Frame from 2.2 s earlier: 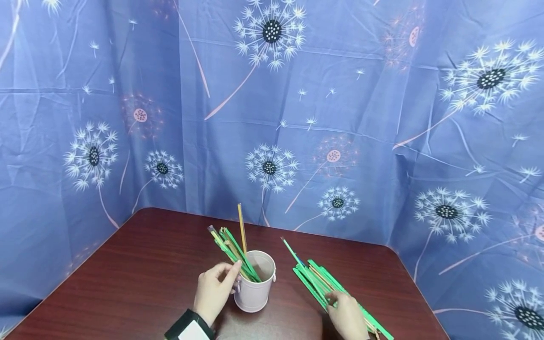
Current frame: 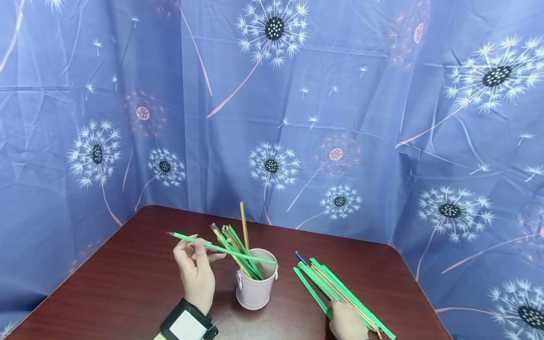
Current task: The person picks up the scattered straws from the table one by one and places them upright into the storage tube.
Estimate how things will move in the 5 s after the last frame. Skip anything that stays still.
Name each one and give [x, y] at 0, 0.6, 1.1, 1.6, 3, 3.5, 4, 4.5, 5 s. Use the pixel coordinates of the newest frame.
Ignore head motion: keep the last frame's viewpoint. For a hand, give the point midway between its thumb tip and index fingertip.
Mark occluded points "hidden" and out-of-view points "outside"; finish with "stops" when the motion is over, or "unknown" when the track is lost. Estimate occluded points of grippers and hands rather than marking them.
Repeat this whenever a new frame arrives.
thin green straw in clear wrapper: [223, 249] [221, 253] [234, 258] [233, 260] hidden hidden hidden hidden hidden
green paper-wrapped straw: [313, 293] [314, 292] [315, 293] [309, 285] [241, 262] [231, 261] [240, 267] stops
left hand: [199, 240] [203, 242] [228, 250] [233, 260] [233, 251] [225, 251] [241, 263] [244, 273] [255, 286]
right hand: [335, 318] [335, 318] [335, 318] [327, 311] [317, 301] [344, 312] unknown

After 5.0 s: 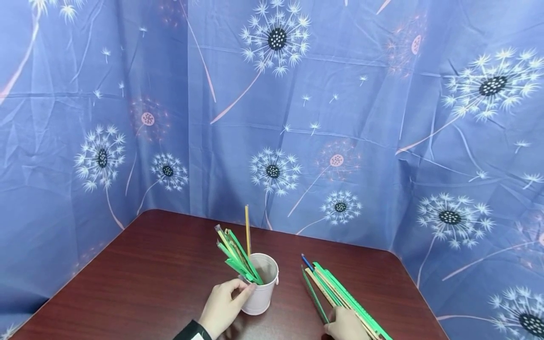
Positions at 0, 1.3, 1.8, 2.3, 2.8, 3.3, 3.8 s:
green paper-wrapped straw: hidden [254, 275] [229, 258] [236, 266] [244, 270] [243, 268] hidden
brown paper-wrapped straw: [330, 299] [330, 299] [330, 299] [330, 299] [326, 298] [321, 298] [295, 275]
left hand: [256, 289] [246, 263] [219, 249] [239, 260] [248, 269] [250, 274] [261, 284]

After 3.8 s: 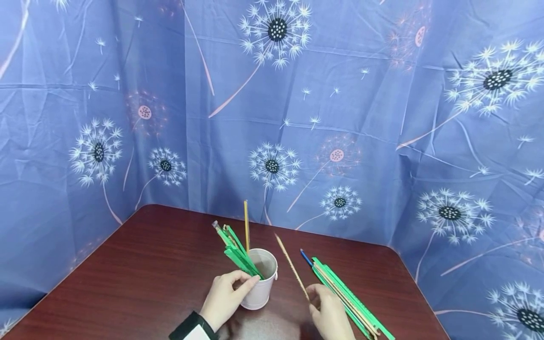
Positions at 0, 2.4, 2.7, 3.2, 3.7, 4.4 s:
brown paper-wrapped straw: [294, 271] [242, 264] [240, 263] [240, 263] hidden hidden
green paper-wrapped straw: [333, 292] [325, 297] [320, 293] [293, 274] [276, 281] [266, 281]
left hand: [260, 280] [247, 266] [245, 266] [262, 281] [269, 274] [265, 273]
right hand: [311, 300] [345, 322] [339, 318] [312, 304] [295, 312] [292, 314]

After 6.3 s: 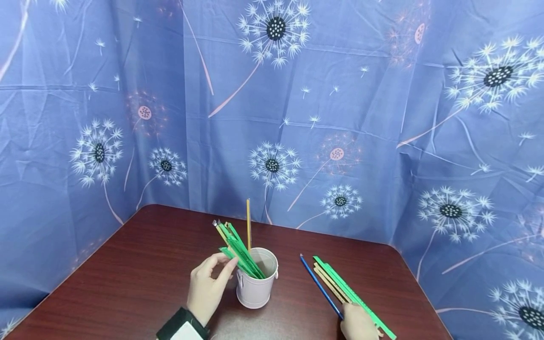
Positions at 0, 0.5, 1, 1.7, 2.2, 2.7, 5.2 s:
blue straw: [324, 290] [325, 290] [320, 279] [278, 276] [271, 283] [255, 266] [244, 264]
left hand: [238, 260] [244, 268] [244, 269] [260, 268] [256, 266] [234, 251] [243, 256]
right hand: [349, 321] [347, 322] [340, 315] [307, 304] [304, 306] [324, 301] [356, 324]

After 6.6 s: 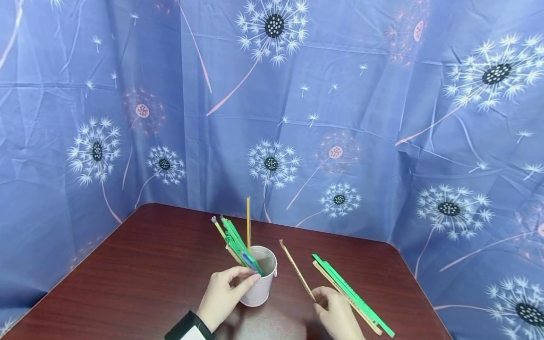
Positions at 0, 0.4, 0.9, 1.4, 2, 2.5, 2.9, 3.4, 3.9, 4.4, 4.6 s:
brown paper-wrapped straw: [299, 273] [277, 279] [270, 281] [258, 262] [229, 252] [225, 251] [231, 259] [241, 263] [241, 264] hidden hidden
brown paper-wrapped straw: [347, 297] [347, 297] [347, 297] [347, 297] [347, 297] [347, 297] [347, 297] [339, 295] [330, 291] [309, 269] [296, 267]
left hand: [260, 275] [265, 269] [262, 269] [236, 245] [206, 239] [207, 239] [223, 250] [239, 260] [241, 265] [252, 271] [258, 272]
right hand: [316, 302] [302, 307] [296, 307] [310, 304] [350, 299] [361, 319] unknown

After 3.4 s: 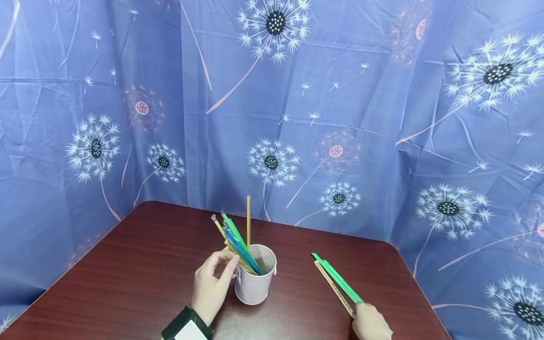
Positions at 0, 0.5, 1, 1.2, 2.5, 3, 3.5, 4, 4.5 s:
brown paper-wrapped straw: [338, 294] [329, 290] [309, 268] [296, 265] [232, 254] [234, 257] [241, 262] stops
green paper-wrapped straw: [343, 287] [343, 287] [343, 287] [343, 287] [343, 287] [343, 287] [338, 287] [335, 289] [320, 279]
left hand: [239, 258] [241, 264] [252, 269] [258, 271] [221, 247] [232, 253] [243, 259] [248, 266] [250, 272]
right hand: [360, 319] [349, 318] [325, 300] [313, 300] [322, 298] unknown

